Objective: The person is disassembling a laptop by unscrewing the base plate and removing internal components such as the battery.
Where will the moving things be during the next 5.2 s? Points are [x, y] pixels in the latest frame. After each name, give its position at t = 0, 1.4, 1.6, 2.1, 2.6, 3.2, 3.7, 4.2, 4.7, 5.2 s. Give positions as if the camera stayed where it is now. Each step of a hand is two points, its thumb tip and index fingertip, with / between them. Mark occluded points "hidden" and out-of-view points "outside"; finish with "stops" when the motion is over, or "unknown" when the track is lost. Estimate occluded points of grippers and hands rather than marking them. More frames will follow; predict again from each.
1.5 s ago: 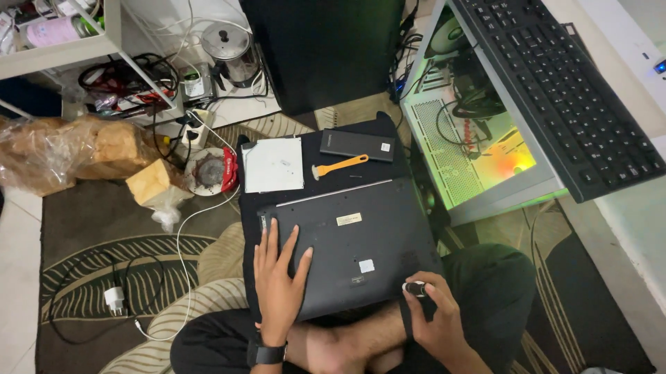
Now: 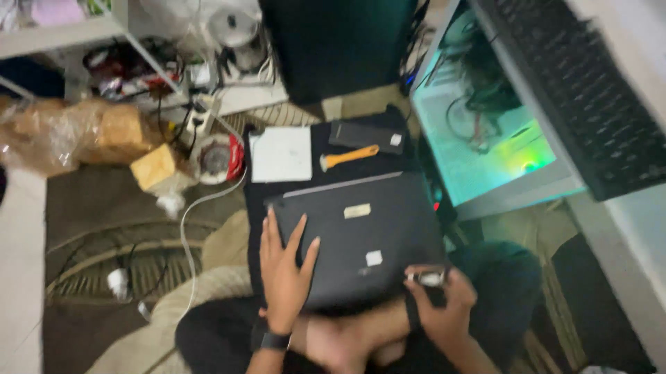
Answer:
small black and silver screwdriver: [427, 277] [369, 247] stops
right hand: [410, 284]/[447, 275] [366, 252]/[369, 238] [364, 252]/[371, 234] [366, 253]/[372, 241] [361, 250]/[373, 242] [357, 255]/[370, 241] [354, 256]/[373, 241] [367, 250]/[377, 242] [370, 252]/[373, 246] [366, 254]/[369, 245]

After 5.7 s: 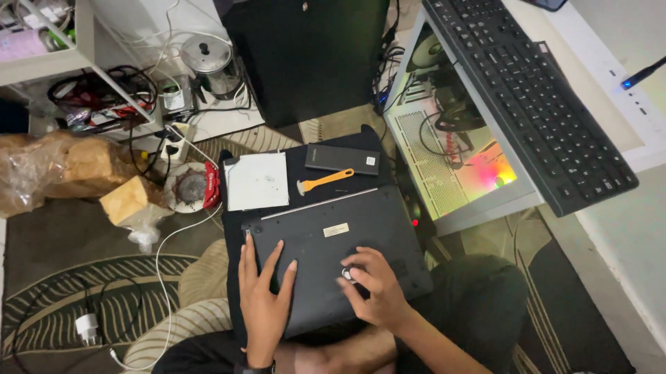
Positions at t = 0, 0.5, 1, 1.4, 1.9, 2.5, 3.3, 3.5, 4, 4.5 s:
left hand: [293, 266]/[282, 242] [293, 267]/[282, 242] [292, 267]/[282, 242] [292, 267]/[283, 242] [291, 268]/[281, 244] [289, 269]/[280, 244] [264, 326]/[265, 247] [262, 326]/[266, 244] [259, 327]/[268, 241] [256, 322]/[267, 242]

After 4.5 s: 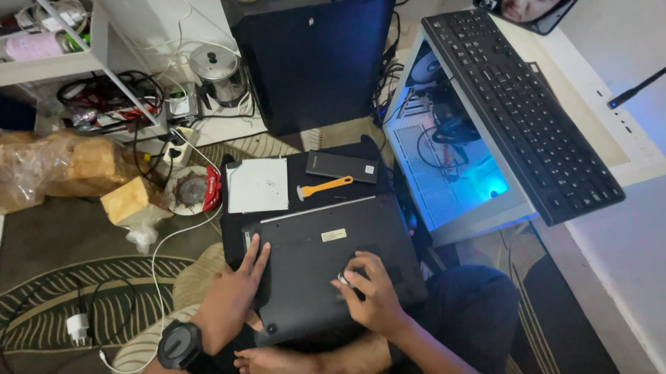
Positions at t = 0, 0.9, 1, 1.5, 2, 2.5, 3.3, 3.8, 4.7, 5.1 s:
small black and silver screwdriver: [343, 277] [345, 277] [347, 277] [349, 276] [289, 266] [256, 268] [243, 275] [243, 275] [240, 286] [259, 275]
left hand: [253, 326]/[268, 245] [246, 281]/[270, 246] [247, 318]/[267, 245] [253, 326]/[269, 243] [259, 330]/[267, 244] [260, 325]/[259, 239] [266, 322]/[258, 238] [265, 322]/[259, 241] [264, 331]/[261, 238] [260, 332]/[258, 238]
right hand: [338, 280]/[347, 276] [331, 284]/[350, 273] [343, 281]/[349, 269] [341, 279]/[345, 274] [279, 284]/[300, 241] [256, 281]/[263, 244] [251, 278]/[235, 268] [252, 281]/[233, 269] [246, 287]/[230, 276] [252, 286]/[254, 266]

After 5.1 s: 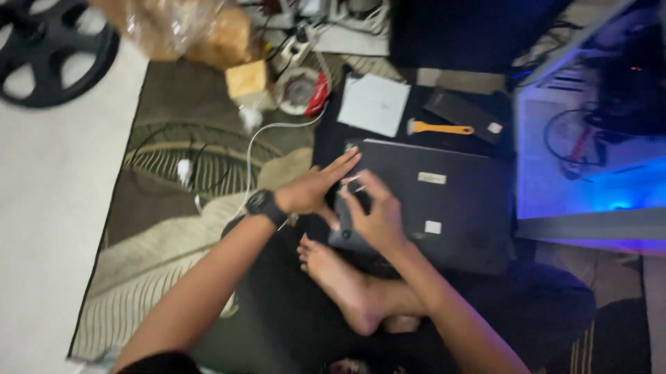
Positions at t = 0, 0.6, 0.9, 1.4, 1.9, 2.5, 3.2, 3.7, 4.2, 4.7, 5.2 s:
small black and silver screwdriver: [353, 188] [349, 225] [333, 239] [340, 239] [413, 232] [408, 250] [421, 256] [421, 173] [422, 175] [412, 167] [411, 164]
left hand: [335, 236]/[361, 155] [338, 233]/[360, 157] [340, 230]/[361, 156] [338, 229]/[361, 155] [333, 232]/[358, 160] [332, 233]/[358, 159] [331, 232]/[357, 159] [423, 185]/[418, 148] [416, 177]/[420, 174] [403, 165]/[406, 169] [406, 167]/[405, 168]
right hand: [343, 195]/[352, 177] [346, 239]/[364, 210] [329, 249]/[319, 241] [332, 244]/[331, 236] [382, 244]/[417, 224] [397, 254]/[416, 248] [405, 247]/[421, 230] [433, 185]/[432, 175] [453, 175]/[451, 178] [465, 164]/[460, 165] [461, 139]/[461, 139]

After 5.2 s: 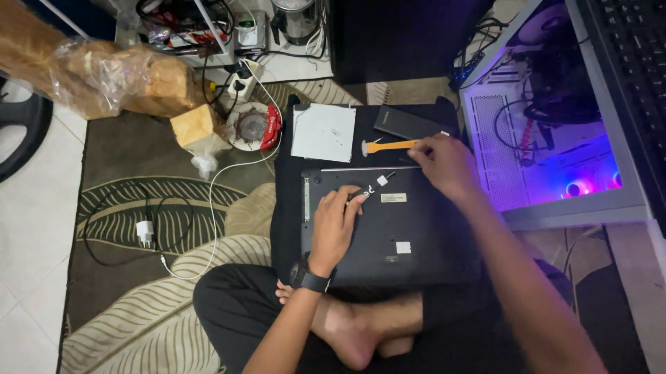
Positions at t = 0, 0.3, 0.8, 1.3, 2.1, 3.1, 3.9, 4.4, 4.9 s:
small black and silver screwdriver: [367, 191] [369, 192] [372, 196] [376, 199] [343, 196] [182, 330] [201, 262] [237, 244] [273, 307]
black laptop base plate: [390, 225] [390, 225] [390, 225] [390, 225] [391, 226] [338, 297] [250, 193] [279, 190] [275, 180]
left hand: [363, 196]/[363, 196] [364, 197]/[363, 196] [372, 201]/[367, 196] [372, 200]/[373, 195] [321, 191]/[344, 206] [248, 315]/[228, 322] [236, 235]/[223, 255] [277, 240]/[262, 230] [281, 306]/[269, 302]
right hand: [412, 154]/[413, 154] [405, 160]/[415, 162] [428, 174]/[432, 170] [415, 200]/[406, 193] [399, 188]/[412, 158] [375, 254]/[383, 231] [512, 275]/[512, 273] [486, 287]/[487, 287] [486, 286]/[485, 283]

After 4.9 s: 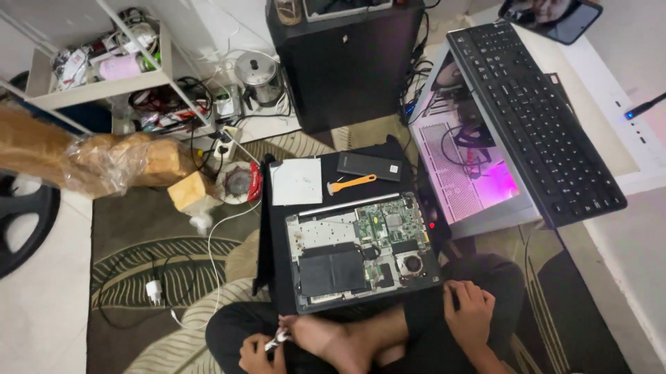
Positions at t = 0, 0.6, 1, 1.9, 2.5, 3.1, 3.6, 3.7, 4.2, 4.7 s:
small black and silver screwdriver: [276, 341] [282, 328] [285, 326] [285, 328] [284, 328] [274, 333] [269, 329] [272, 320] [322, 231] [321, 236]
left hand: [283, 339]/[272, 337] [290, 328]/[283, 331] [290, 328]/[283, 330] [290, 327]/[283, 330] [289, 326]/[283, 331] [279, 326]/[277, 330] [273, 325]/[276, 330] [281, 314]/[280, 317] [325, 238]/[320, 228] [327, 245]/[310, 223]
right hand: [448, 289]/[447, 287] [445, 287]/[446, 282] [444, 285]/[445, 282] [445, 288]/[447, 282] [445, 288]/[447, 283] [459, 279]/[459, 275] [370, 240]/[373, 236] [366, 244]/[375, 243] stops

